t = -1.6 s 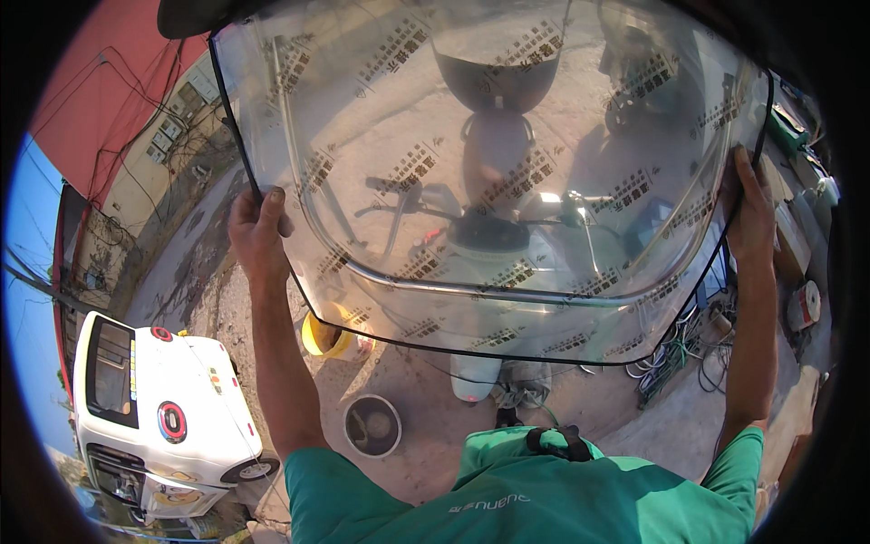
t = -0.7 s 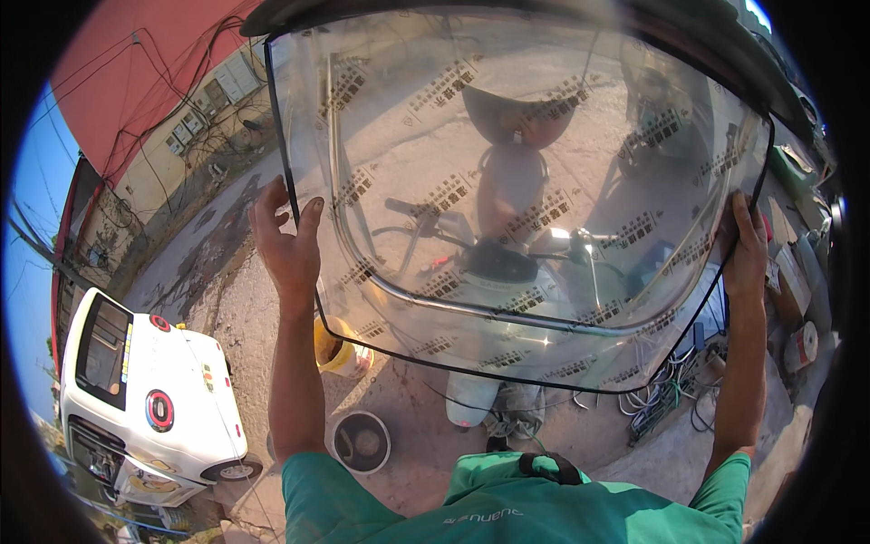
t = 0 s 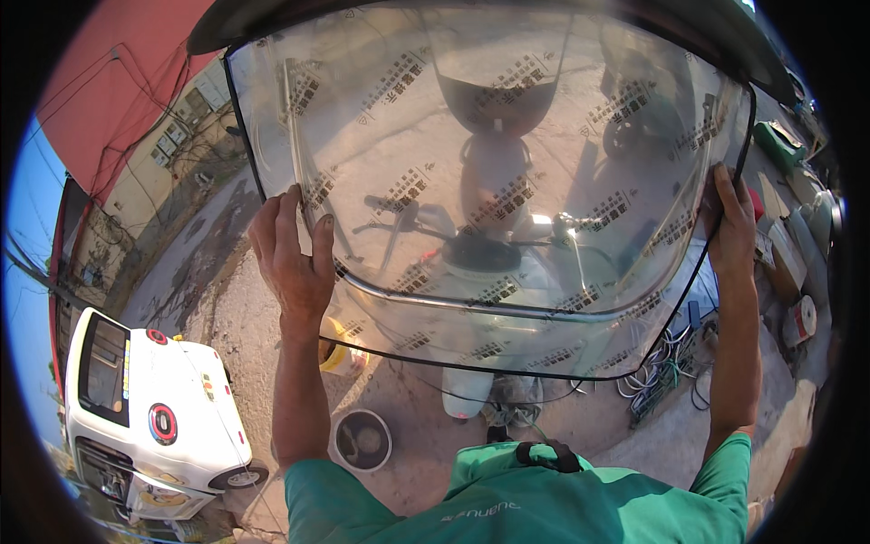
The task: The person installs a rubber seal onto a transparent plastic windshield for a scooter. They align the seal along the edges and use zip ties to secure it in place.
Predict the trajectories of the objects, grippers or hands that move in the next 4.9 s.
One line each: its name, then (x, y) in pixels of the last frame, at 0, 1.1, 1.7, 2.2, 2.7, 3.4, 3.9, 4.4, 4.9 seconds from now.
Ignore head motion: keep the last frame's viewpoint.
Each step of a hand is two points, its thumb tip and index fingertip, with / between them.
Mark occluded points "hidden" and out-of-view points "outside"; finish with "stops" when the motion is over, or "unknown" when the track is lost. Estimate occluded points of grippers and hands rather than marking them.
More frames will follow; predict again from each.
clear windshield with black rubber trim: (489, 190) (559, 170) (574, 169) stops

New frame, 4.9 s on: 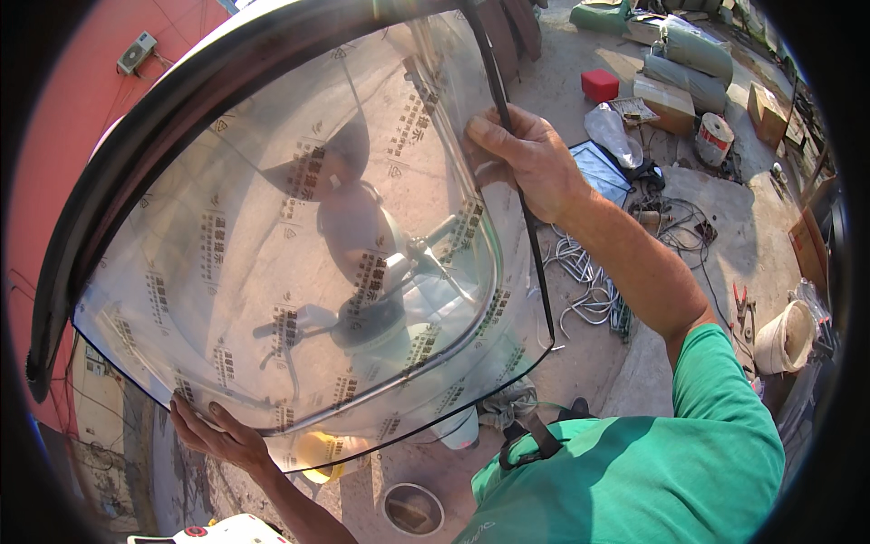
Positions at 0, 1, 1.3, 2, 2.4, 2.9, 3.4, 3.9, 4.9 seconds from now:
clear windshield with black rubber trim: (329, 245) (320, 281) (330, 273) (606, 337) (677, 343) (669, 363) (664, 367) (652, 387) (645, 379)
left hand: (210, 407)/(176, 397) (211, 405)/(177, 393) (210, 403)/(176, 393) (383, 461)/(370, 444) (547, 419)/(546, 409) (568, 343)/(567, 346) (577, 311)/(574, 315) (568, 302)/(565, 301) (571, 302)/(569, 303)
right hand: (473, 123)/(465, 130) (482, 122)/(468, 127) (483, 119)/(469, 126) (678, 294)/(677, 293) (695, 372)/(701, 370) (685, 394)/(688, 395) (689, 411)/(692, 409) (681, 402)/(685, 401) (682, 402)/(685, 397)

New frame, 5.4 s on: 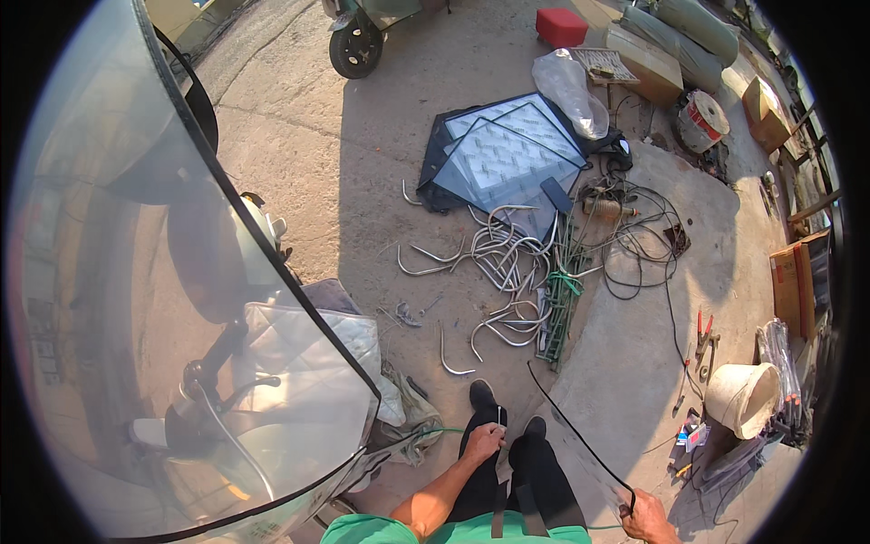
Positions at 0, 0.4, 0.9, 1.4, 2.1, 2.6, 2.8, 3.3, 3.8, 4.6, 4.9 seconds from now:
clear windshield with black rubber trim: (578, 435) outside hidden hidden hidden hidden hidden hidden hidden hidden hidden
white zip tie: (500, 422) (427, 484) hidden hidden hidden hidden hidden outside outside hidden hidden
left hand: (502, 427)/(503, 432) (434, 488)/(440, 490) outside unknown
right hand: (626, 510)/(626, 495) outside unknown

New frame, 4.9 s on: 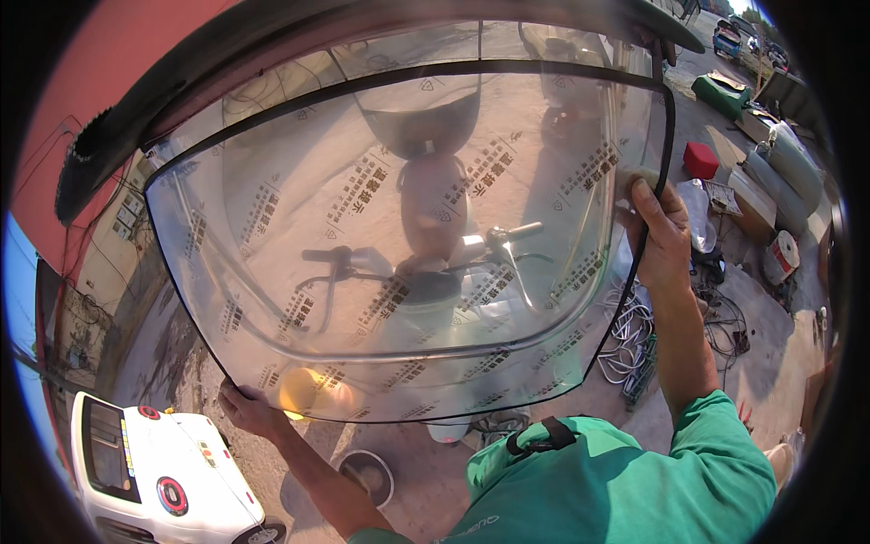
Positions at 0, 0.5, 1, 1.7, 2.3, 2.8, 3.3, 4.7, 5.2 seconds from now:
clear windshield with black rubber trim: (415, 245) (404, 228) (419, 247) (436, 258) (431, 262) (436, 265) (419, 270) (438, 249) (451, 246)
white zip tie: hidden (198, 352) (262, 384) (432, 436) (439, 432) (460, 421) (457, 412) (487, 401) (482, 392)
left hand: (224, 386)/(230, 377) (210, 357)/(221, 348) (237, 395)/(237, 380) (453, 407)/(453, 393) (466, 401)/(472, 392) (473, 397)/(479, 384) (472, 390)/(478, 376) (489, 372)/(502, 347) (484, 363)/(497, 343)
right hand: (642, 188)/(628, 172) (640, 145)/(623, 136) (644, 150)/(627, 133) (629, 155)/(612, 143) (623, 159)/(607, 151) (623, 159)/(607, 156) unknown

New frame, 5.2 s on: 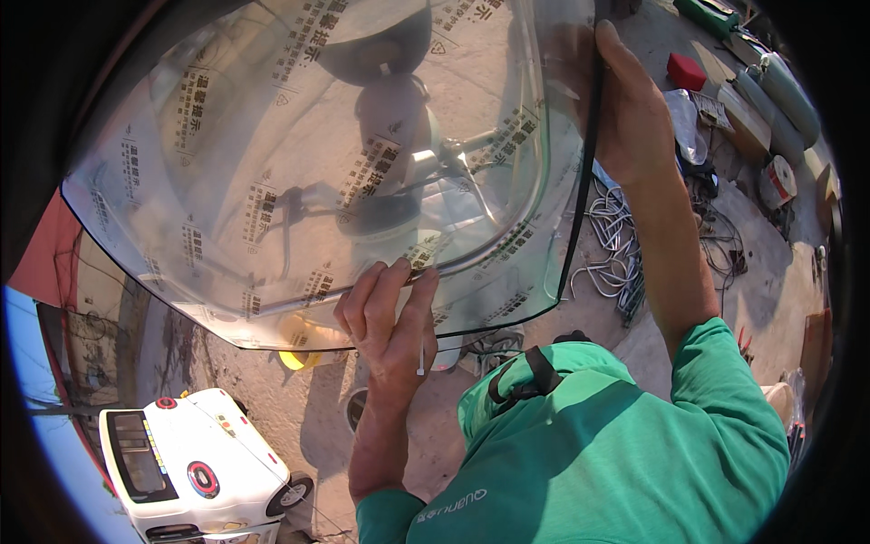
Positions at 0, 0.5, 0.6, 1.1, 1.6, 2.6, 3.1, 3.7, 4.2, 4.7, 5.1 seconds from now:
clear windshield with black rubber trim: (347, 170) (359, 169) (362, 166) (365, 178) (366, 179) (369, 181) (369, 182) (371, 179) stops
white zip tie: (423, 333) (425, 308) (425, 309) (427, 296) (428, 293) (428, 293) (428, 294) (429, 294) (428, 294) (431, 287) (431, 285)
left hand: (424, 298)/(432, 275) (418, 307)/(430, 280) (421, 306)/(431, 280) (430, 318)/(428, 301) (427, 314)/(420, 304) stops
right hand: (607, 44)/(562, 38) (456, 275)/(423, 257) (441, 260)/(415, 259) (452, 266)/(442, 267) (447, 298)/(434, 291) (443, 300)/(440, 296) (448, 311)/(445, 306) (436, 290)/(422, 296) (438, 303)/(428, 302) (446, 286)/(439, 286) (444, 282)/(433, 273)

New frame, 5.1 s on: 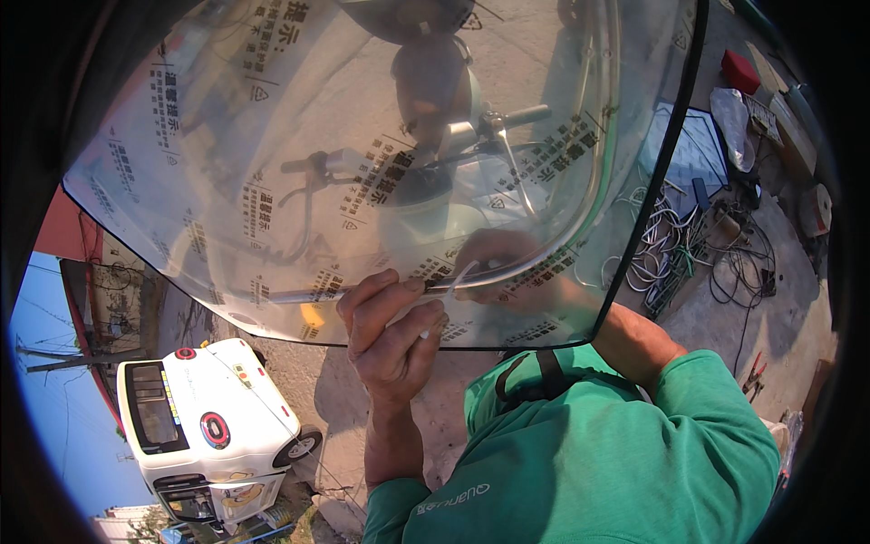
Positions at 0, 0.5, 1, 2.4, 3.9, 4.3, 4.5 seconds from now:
clear windshield with black rubber trim: (390, 160) (390, 158) (389, 156) (336, 146) (347, 169) stops
white zip tie: (450, 291) (449, 293) (451, 286) (450, 320) (452, 303) stops
left hand: (445, 317)/(436, 311) (445, 320)/(439, 310) (444, 310)/(439, 310) (441, 314)/(447, 303) (442, 294)/(449, 286) stops
right hand: (465, 287)/(455, 275) (471, 292)/(446, 279) (489, 285)/(470, 267) (464, 322)/(467, 316) (462, 331)/(451, 326) stops

